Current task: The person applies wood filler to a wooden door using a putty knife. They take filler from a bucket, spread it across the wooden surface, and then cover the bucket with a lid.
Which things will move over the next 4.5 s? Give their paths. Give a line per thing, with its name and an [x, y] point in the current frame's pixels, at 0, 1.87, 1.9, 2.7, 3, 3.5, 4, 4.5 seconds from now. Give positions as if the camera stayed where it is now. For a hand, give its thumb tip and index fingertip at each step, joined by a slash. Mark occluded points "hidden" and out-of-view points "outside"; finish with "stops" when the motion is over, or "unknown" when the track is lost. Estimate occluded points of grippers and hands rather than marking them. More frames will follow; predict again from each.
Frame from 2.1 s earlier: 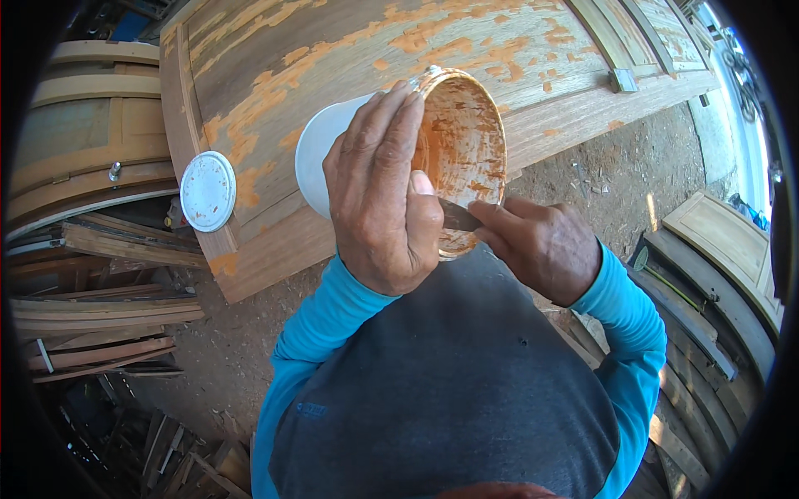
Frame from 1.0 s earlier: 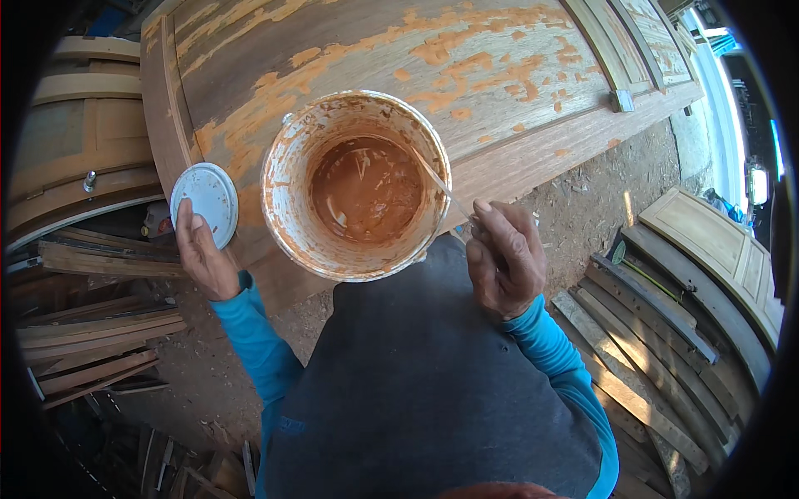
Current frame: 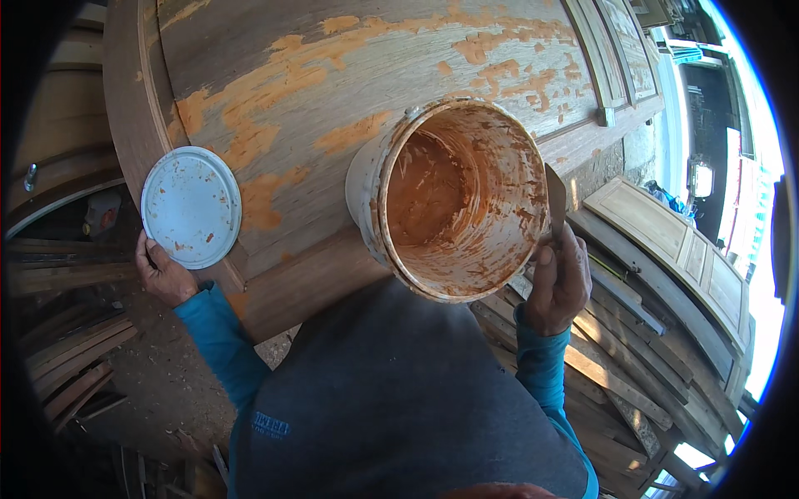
white bucket of wood filler: [449, 200] [449, 200] [449, 200] [475, 211] [501, 241] [490, 244] stops
round white bucket lid: [191, 207] [176, 176] [168, 181] [247, 223] stops
metal putty knife: [556, 212] [534, 220] [529, 223] [555, 207] hidden hidden hidden [524, 248]
left hand: [147, 244]/[143, 232] [149, 197]/[145, 170] [146, 206]/[141, 183] [445, 205]/[455, 128] [511, 278]/[556, 218] [504, 300]/[555, 253] [505, 310]/[553, 257] [489, 288]/[529, 221]
right hand: [542, 245]/[557, 214] [531, 249]/[553, 216] [528, 251]/[547, 217] [559, 243]/[570, 212] [491, 245]/[492, 235] [468, 254]/[468, 251] [470, 251]/[466, 249] [544, 275]/[537, 270]

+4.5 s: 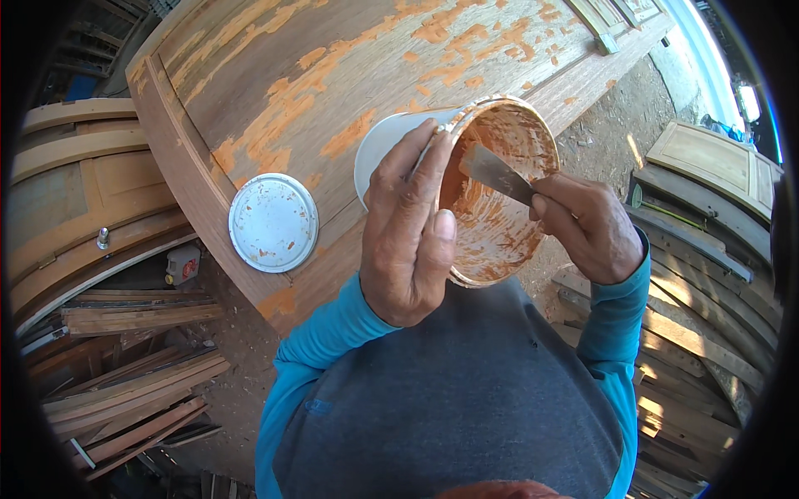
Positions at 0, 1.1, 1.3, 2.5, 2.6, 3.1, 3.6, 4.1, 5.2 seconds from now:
white bucket of wood filler: [462, 187] [466, 187] [459, 185] [341, 188] [341, 193] [341, 206] stops
metal putty knife: [509, 182] [492, 186] [489, 186] [533, 35] [522, 44] [524, 40] [526, 34] [499, 68] [494, 80]
left hand: [441, 215]/[444, 135] [470, 237]/[483, 155] [438, 220]/[446, 137] [277, 217]/[244, 189] [275, 220]/[242, 193] [270, 235]/[239, 208] [267, 237]/[236, 213] [268, 240]/[243, 205] [268, 237]/[240, 205]
right hand: [539, 205]/[536, 205] [486, 217]/[488, 215] [517, 205]/[514, 199] [544, 50]/[531, 32] [539, 52]/[525, 38] [540, 51]/[526, 38] [542, 45]/[531, 33] [515, 80]/[506, 65] [510, 91]/[499, 71]

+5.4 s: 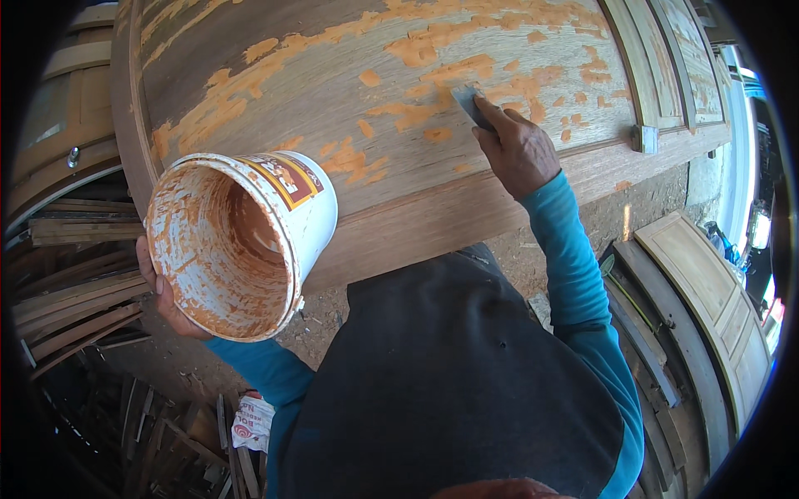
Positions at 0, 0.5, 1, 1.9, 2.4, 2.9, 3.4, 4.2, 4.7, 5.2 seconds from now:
white bucket of wood filler: [238, 243] [239, 241] [239, 237] [241, 233] [233, 239] [234, 241] [240, 236] [271, 211] [292, 193] [292, 193]
round white bucket lid: hidden hidden hidden hidden hidden hidden hidden [151, 248] [203, 209] [183, 227]
metal putty knife: [472, 107] [463, 91] [470, 99] [592, 90] [648, 138] [642, 141] [544, 150] [431, 231] [448, 225] [468, 217]
small sanding block: [645, 140] [645, 140] [645, 140] [645, 140] [640, 139] [633, 136] [533, 156] [431, 229] [447, 226] [453, 227]
left hand: [155, 282]/[140, 244] [177, 290]/[143, 267] [196, 291]/[141, 271] [198, 303]/[144, 263] [152, 286]/[147, 233] [149, 283]/[155, 226] [154, 277]/[139, 224] [165, 268]/[155, 203] [174, 224]/[161, 208] [159, 260]/[150, 247]
right hand: [482, 131]/[482, 99] [469, 112]/[468, 81] [481, 121]/[481, 94] [591, 110]/[593, 94] [635, 131]/[652, 130] [628, 140]/[646, 139] [533, 178]/[558, 147] [423, 256]/[456, 219] [437, 247]/[474, 208] [455, 241]/[489, 192]

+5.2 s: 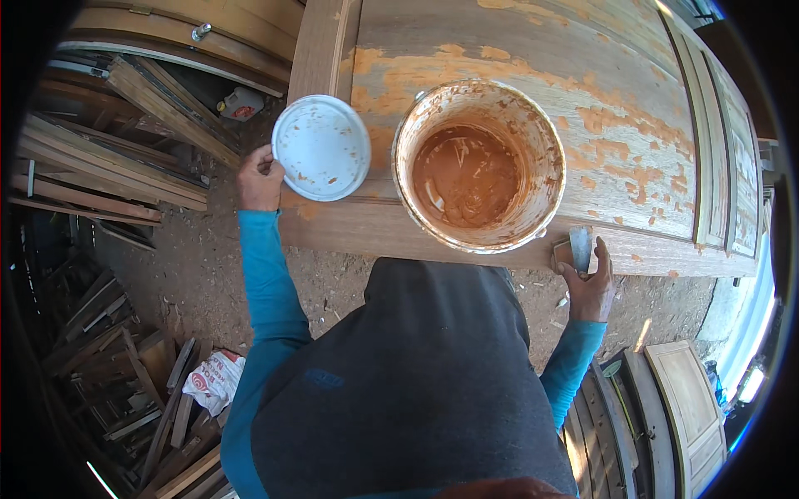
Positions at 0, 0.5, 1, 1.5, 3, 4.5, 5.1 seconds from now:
white bucket of wood filler: [478, 166] [478, 166] [491, 176] [504, 199] [312, 205] [347, 215] [368, 268]
round white bucket lid: [321, 147] [440, 149] [484, 164] [498, 173] [277, 207] [338, 213] [352, 310]
metal putty knife: [582, 251] [607, 209] [609, 193] [617, 208] [376, 256] [360, 329] [374, 358]
left hand: [277, 161]/[272, 145] [345, 134]/[352, 105] [428, 118]/[438, 92] [441, 122]/[467, 81] [230, 183]/[265, 123] [325, 138]/[384, 135] [354, 104]/[392, 70]
right hand: [566, 266]/[602, 238] [590, 225]/[599, 196] [571, 198]/[584, 177] [588, 210]/[582, 196] [347, 236]/[359, 227] [360, 305]/[389, 279] [355, 343]/[393, 327]

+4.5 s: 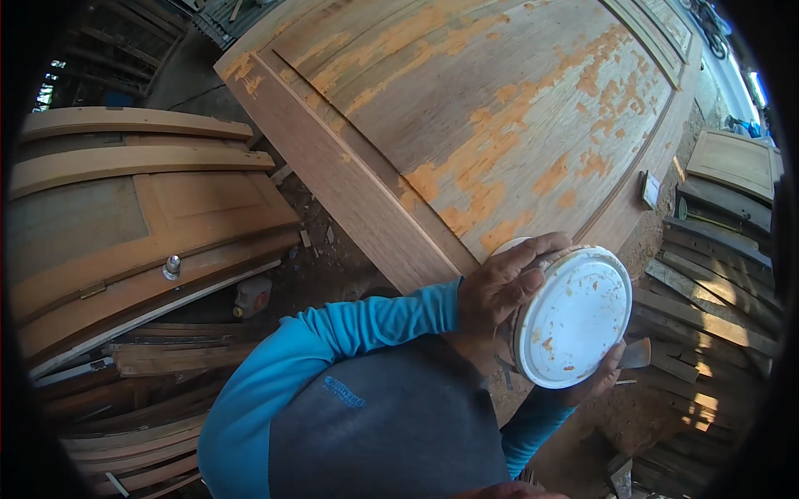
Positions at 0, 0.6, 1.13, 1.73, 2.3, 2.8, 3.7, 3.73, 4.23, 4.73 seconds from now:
white bucket of wood filler: [549, 312] [558, 327] [550, 315] [557, 306] [551, 302] [515, 251] [368, 107] stops
round white bucket lid: [573, 317] [590, 358] [582, 336] [572, 313] [572, 310] [525, 251] [369, 96] stops
metal putty knife: [632, 356] [636, 364] [631, 354] [623, 345] [624, 340] [588, 305] [302, 95] [293, 83] [281, 21] [300, 11]
left hand: [539, 283]/[557, 240] [452, 229]/[458, 175] [452, 181]/[444, 131] [555, 301]/[578, 204] [567, 267]/[576, 194] [467, 170]/[502, 122] [254, 81]/[306, 30] [257, 85]/[310, 36] [281, 56]/[297, 25] [308, 43]/[319, 27]
right hand: [622, 346]/[612, 317] [627, 367]/[614, 339] [630, 354]/[619, 309] [624, 356]/[611, 310] [620, 351]/[608, 310] [571, 302]/[568, 275] [321, 81]/[327, 53] [300, 65]/[303, 37] [300, 164]/[347, 113] [295, 168]/[352, 111]

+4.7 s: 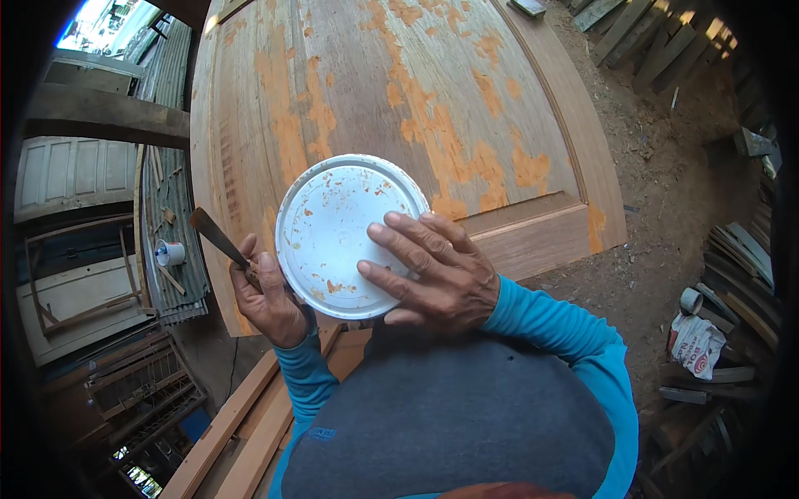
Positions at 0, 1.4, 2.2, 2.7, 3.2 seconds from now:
white bucket of wood filler: [356, 240] [356, 240] [356, 240] [374, 234] [405, 265]
metal putty knife: [227, 247] [282, 237] stops
left hand: [268, 256]/[255, 238] [406, 322]/[321, 221] [436, 293]/[331, 230] [430, 282]/[334, 236] [400, 304]/[312, 232]
right hand: [390, 324]/[370, 255] [439, 115]/[451, 83] [407, 75]/[408, 53] [451, 247]/[403, 160] [427, 312]/[431, 193]

